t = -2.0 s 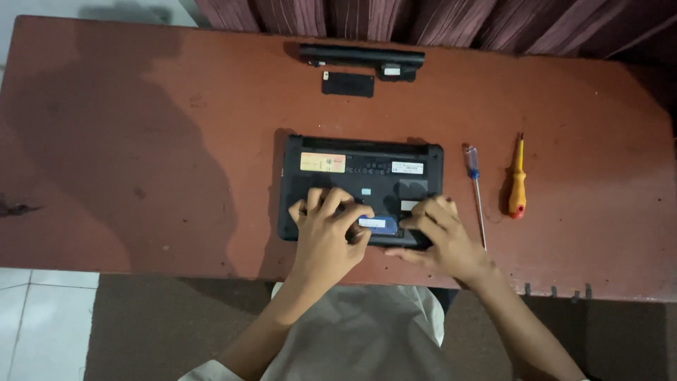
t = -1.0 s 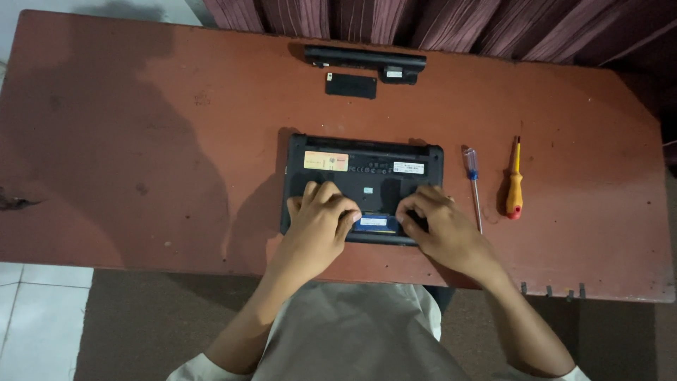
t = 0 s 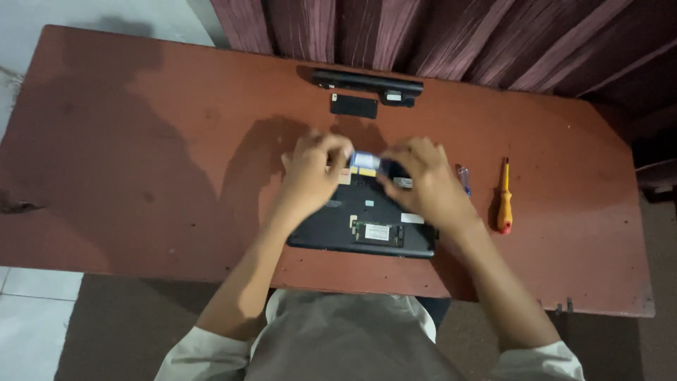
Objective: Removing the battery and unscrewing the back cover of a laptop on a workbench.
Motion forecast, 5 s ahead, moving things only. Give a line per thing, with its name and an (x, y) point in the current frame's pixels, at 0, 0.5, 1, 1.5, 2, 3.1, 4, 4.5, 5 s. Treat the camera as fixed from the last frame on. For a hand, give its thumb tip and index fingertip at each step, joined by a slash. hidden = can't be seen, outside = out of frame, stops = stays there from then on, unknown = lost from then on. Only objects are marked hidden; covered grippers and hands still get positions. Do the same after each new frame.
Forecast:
black laptop: (364, 206) (364, 206) (364, 206) (364, 206) (364, 206) (364, 206) (364, 206) (359, 209) (380, 200)
blue RAM module: (368, 163) (350, 99) (353, 103) stops
yellow screwdriver with red cap: (505, 199) (505, 199) (505, 199) (505, 199) (505, 199) (505, 199) (504, 196) (500, 193) (498, 222)
left hand: (347, 152)/(348, 149) (298, 122)/(276, 104) (301, 124)/(279, 106) (308, 128)/(309, 119) (341, 112)/(344, 86) (340, 111)/(339, 85) (338, 144)/(326, 137) (327, 206)/(303, 157) (332, 198)/(326, 137)
right hand: (378, 178)/(379, 157) (362, 114)/(361, 93) (366, 118)/(365, 99) (406, 135)/(413, 120) (462, 229)/(468, 222) (483, 230)/(486, 215) (500, 214)/(521, 207) (495, 207)/(510, 212) (485, 216)/(481, 205)

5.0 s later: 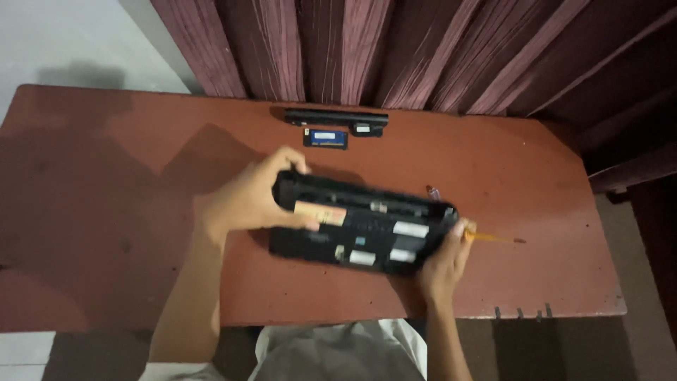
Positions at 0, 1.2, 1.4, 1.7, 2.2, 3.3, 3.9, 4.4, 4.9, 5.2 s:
black laptop: (362, 224) (365, 182) stops
yellow screwdriver with red cap: (474, 236) (372, 116) (374, 128) (368, 108) (371, 114) (350, 117) (348, 125) (360, 123) (357, 120) (361, 125)
left hand: (314, 226)/(303, 170) (331, 188)/(299, 160) (331, 188)/(297, 160) (333, 188)/(300, 158) (330, 189)/(303, 157) (337, 191)/(303, 162) (337, 190)/(304, 163) (337, 189)/(304, 162) (330, 189)/(301, 159) (329, 189)/(300, 161)
right hand: (461, 231)/(456, 221) (383, 106)/(379, 97) (360, 127)/(380, 92) (351, 102)/(358, 76) (356, 113)/(369, 75) (327, 137)/(330, 90) (344, 112)/(361, 89) (361, 104)/(364, 86) (363, 96)/(367, 85) (351, 94)/(376, 80)

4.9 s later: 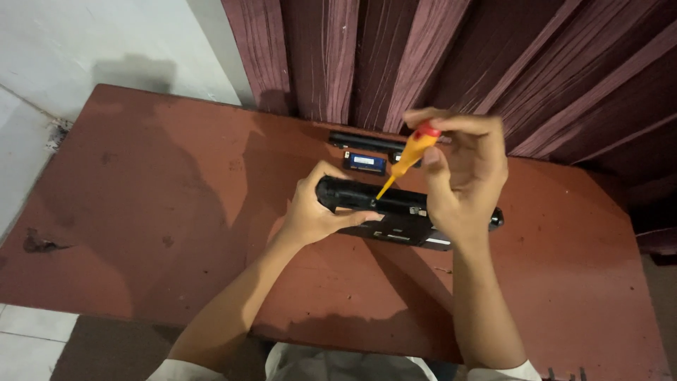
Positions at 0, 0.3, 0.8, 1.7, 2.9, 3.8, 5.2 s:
black laptop: (406, 213) (406, 214) (406, 214) (406, 214) (406, 214) (413, 219) (411, 237)
yellow screwdriver with red cap: (409, 156) (416, 162) (410, 155) (410, 157) (411, 141) (487, 202) (485, 226)
left hand: (368, 216)/(344, 184) (367, 215)/(343, 185) (369, 216)/(344, 185) (371, 216)/(342, 184) (374, 219)/(345, 179) (372, 219)/(378, 212) (372, 229)/(375, 234)
right hand: (423, 136)/(428, 126) (415, 135)/(441, 124) (434, 141)/(428, 118) (414, 141)/(429, 117) (397, 141)/(436, 90) (456, 237)/(469, 213) (450, 261)/(466, 236)

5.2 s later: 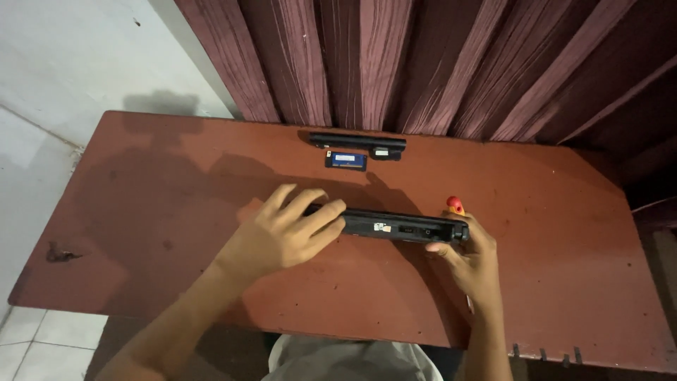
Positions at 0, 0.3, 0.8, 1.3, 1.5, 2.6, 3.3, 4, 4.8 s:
black laptop: (379, 224) (379, 224) (375, 232) (381, 244) (380, 246) (381, 225) (374, 211) stops
yellow screwdriver with red cap: (455, 210) (455, 209) (453, 215) (455, 218) (455, 219) (455, 202) (508, 208) (432, 181) (432, 175)
left hand: (332, 217)/(337, 222) (328, 218)/(334, 218) (268, 171)/(261, 171) (269, 149)/(271, 151) (264, 151)/(270, 153) (352, 257)/(346, 184) (331, 226)/(309, 202) (331, 224)/(308, 205) (332, 228)/(309, 208)
right hand: (423, 246)/(438, 221) (425, 246)/(439, 220) (425, 253)/(438, 227) (426, 257)/(439, 231) (426, 259)/(438, 232) (425, 238)/(441, 213) (523, 214)/(495, 204) (423, 187)/(415, 180) (421, 179)/(415, 175)

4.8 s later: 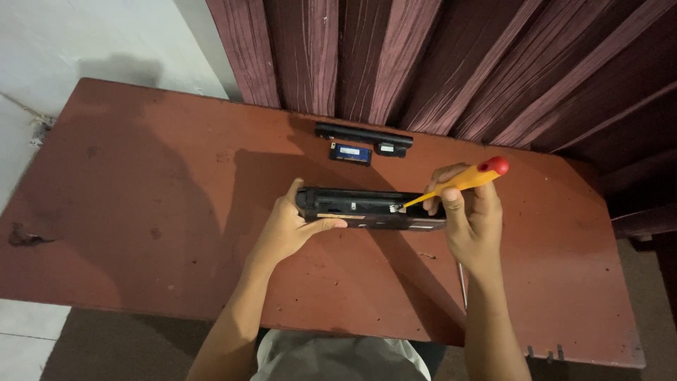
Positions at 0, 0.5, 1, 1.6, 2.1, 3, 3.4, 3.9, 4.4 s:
yellow screwdriver with red cap: (460, 182) (424, 172) (434, 180) (442, 185) (435, 180) (439, 185) (429, 183) (444, 194) (448, 183)
left hand: (341, 227)/(318, 205) (338, 222)/(315, 202) (342, 220)/(326, 196) (341, 221)/(326, 198) (340, 222)/(324, 199) (341, 224)/(323, 178) (342, 227)/(346, 197) (342, 222)/(346, 193) (350, 229)/(363, 196)
right hand: (450, 186)/(440, 180) (405, 185)/(419, 165) (425, 188)/(441, 152) (461, 172)/(471, 165) (455, 175)/(462, 165) (464, 180)/(461, 152) (420, 184)/(450, 133) (415, 197)/(431, 181) (427, 191)/(431, 155)

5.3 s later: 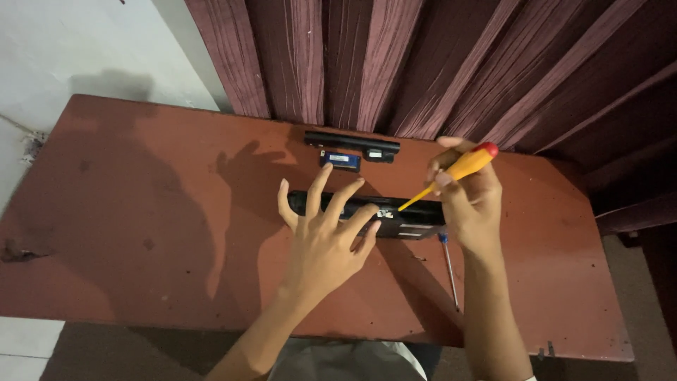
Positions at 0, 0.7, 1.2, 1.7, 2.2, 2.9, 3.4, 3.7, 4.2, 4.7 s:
black laptop: (377, 216) (381, 215) (381, 214) (379, 213) (383, 229) (378, 236) (377, 237) (377, 238) (376, 239) (374, 227)
yellow screwdriver with red cap: (453, 175) (472, 160) (497, 213) (467, 228) (470, 237) stops
left hand: (377, 219)/(371, 214) (366, 196)/(392, 206) (368, 199)/(393, 202) (268, 128)/(261, 125) (255, 147)/(262, 145) (252, 150)/(268, 132) (248, 154)/(267, 130) (251, 151)/(267, 132) (259, 148)/(266, 132) (334, 189)/(327, 166)
right hand: (437, 173)/(442, 139) (465, 156)/(470, 129) (466, 216)/(477, 194) (431, 231)/(442, 216) (431, 247)/(439, 222) (427, 250)/(432, 222) (433, 249)/(434, 223) (431, 250)/(432, 223) (427, 251)/(432, 224) (418, 239)/(434, 214)

